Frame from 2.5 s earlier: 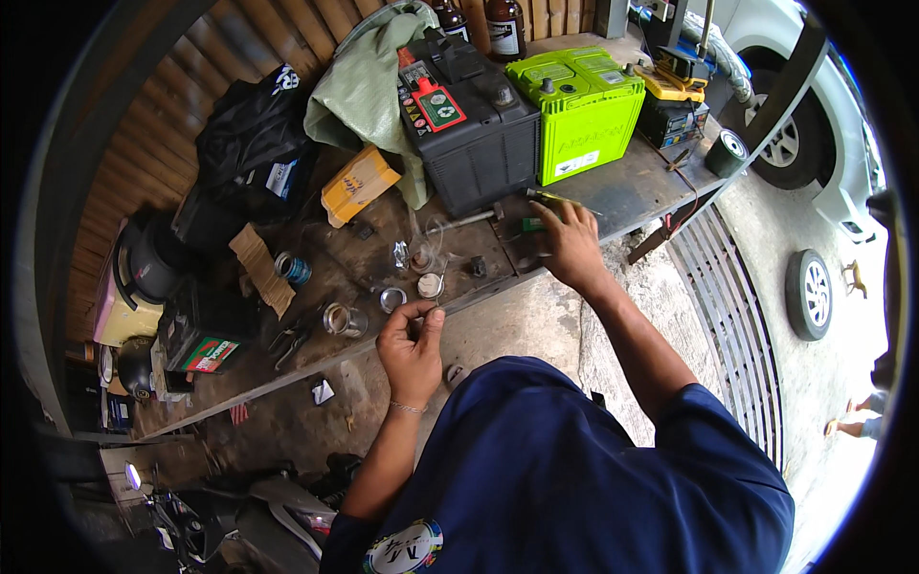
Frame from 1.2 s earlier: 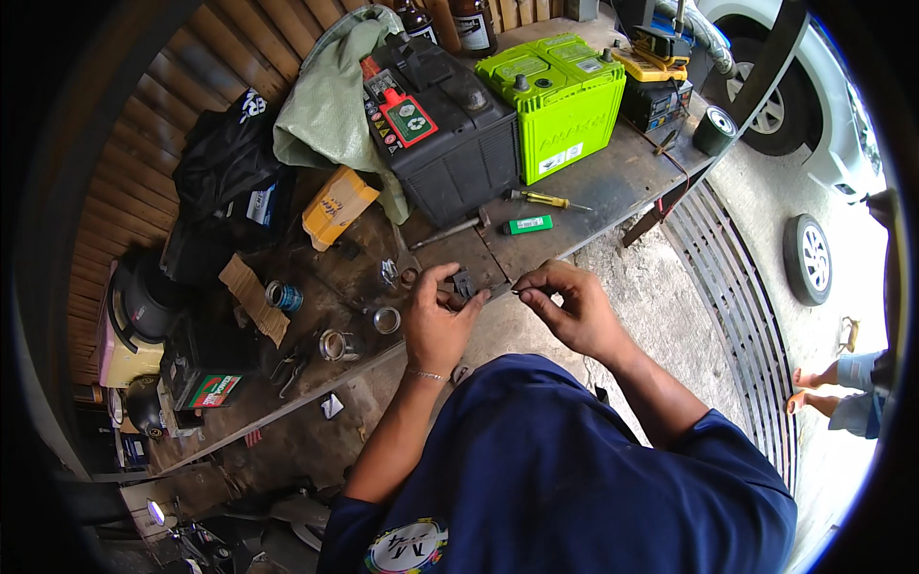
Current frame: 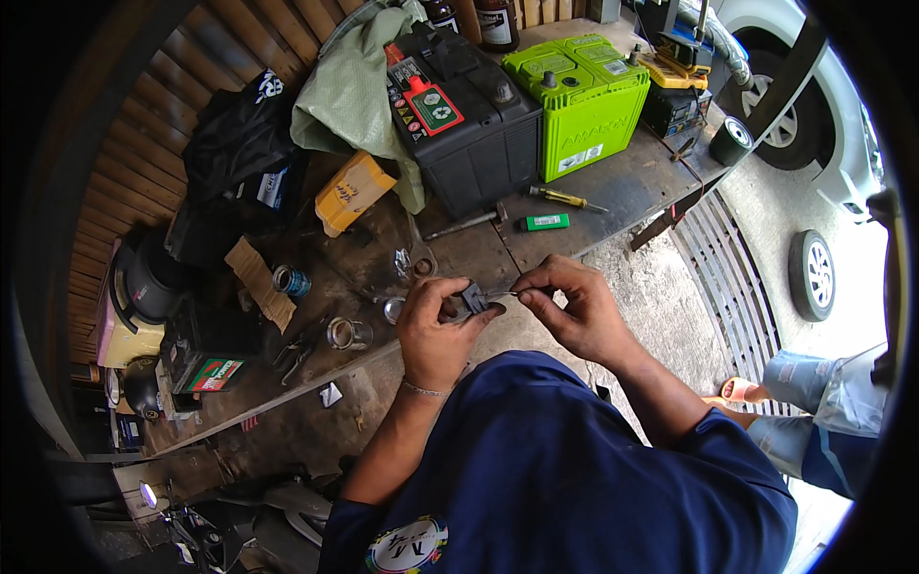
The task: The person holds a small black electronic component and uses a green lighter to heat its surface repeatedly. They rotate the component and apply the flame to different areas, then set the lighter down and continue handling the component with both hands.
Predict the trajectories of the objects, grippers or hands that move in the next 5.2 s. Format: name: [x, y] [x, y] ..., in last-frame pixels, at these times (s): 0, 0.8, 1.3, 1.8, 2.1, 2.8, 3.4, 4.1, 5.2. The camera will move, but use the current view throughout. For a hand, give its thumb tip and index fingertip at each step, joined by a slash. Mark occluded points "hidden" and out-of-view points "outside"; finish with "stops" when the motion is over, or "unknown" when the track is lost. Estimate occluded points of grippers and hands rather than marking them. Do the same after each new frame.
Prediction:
small black electronic component: [472, 298] [478, 303] [477, 307] [476, 311] [477, 311] [480, 309] [477, 310] [477, 315] [483, 323]
thin metal wire: [510, 293] [498, 302] [497, 310] [494, 316] [493, 316] hidden hidden [494, 309] [503, 325]
left hand: [497, 311]/[462, 284] [494, 310]/[474, 288] [486, 318]/[474, 291] [484, 322]/[474, 296] [479, 322]/[473, 295] [481, 316]/[475, 293] [479, 318]/[471, 293] [490, 322]/[471, 301] [501, 335]/[478, 308]
right hand: [523, 298]/[516, 288] [520, 313]/[510, 306] [519, 320]/[509, 313] [513, 321]/[506, 314] [510, 321]/[507, 314] [509, 318]/[508, 312] [501, 316]/[500, 306] [507, 310]/[508, 302] [519, 325]/[514, 316]

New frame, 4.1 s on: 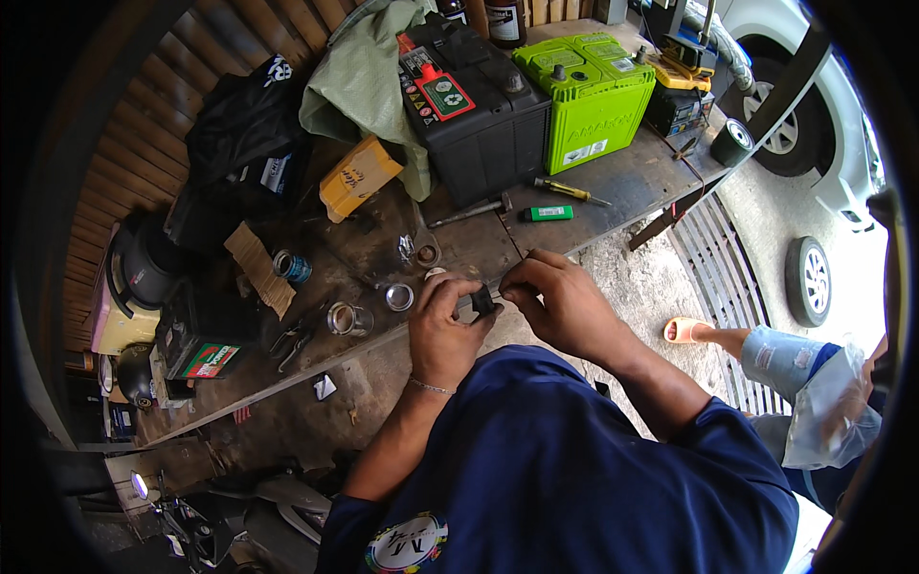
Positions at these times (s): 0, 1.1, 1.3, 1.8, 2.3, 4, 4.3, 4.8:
small black electronic component: [482, 300] [487, 309] [487, 310] [484, 311] [483, 314] [475, 314] [460, 315] [459, 320]
thin metal wire: [500, 294] [507, 310] [503, 313] [497, 308] [503, 308] [494, 314] [540, 281] [538, 234]
left hand: [493, 309]/[476, 287] [505, 322]/[482, 294] [503, 324]/[483, 296] [497, 324]/[479, 297] [498, 325]/[478, 299] [491, 325]/[469, 301] [485, 328]/[452, 301] [489, 335]/[449, 298]
right hand: [513, 296]/[513, 288] [525, 311]/[519, 301] [520, 313]/[514, 304] [515, 307]/[507, 300] [519, 305]/[515, 300] [508, 309]/[506, 302] [542, 276]/[539, 283] [554, 241]/[551, 233]

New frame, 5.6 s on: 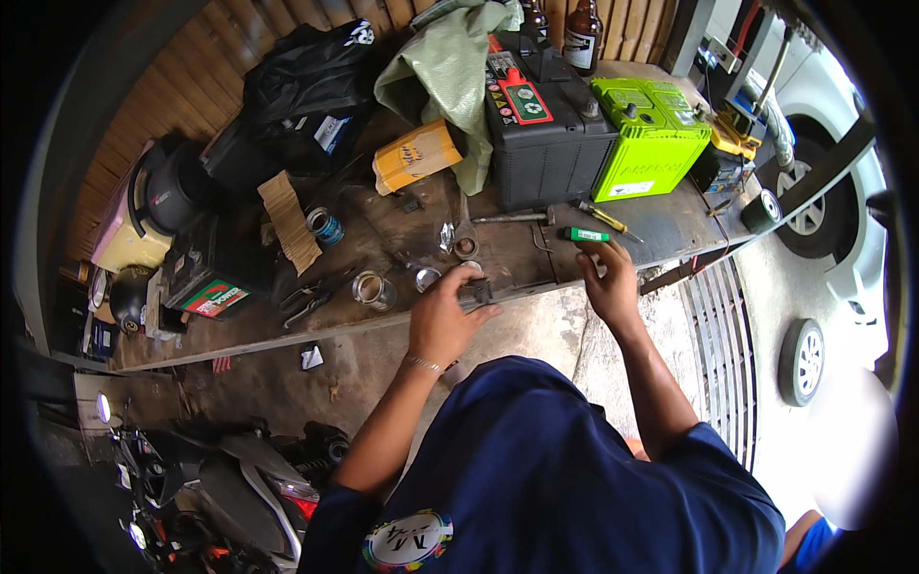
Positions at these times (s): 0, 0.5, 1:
small black electronic component: [480, 291] [522, 260] [519, 259]
left hand: [498, 310]/[474, 276] [539, 277]/[517, 248] [495, 313]/[477, 277]
right hand: [579, 260]/[579, 249] [565, 359]/[560, 352] [538, 347]/[539, 346]

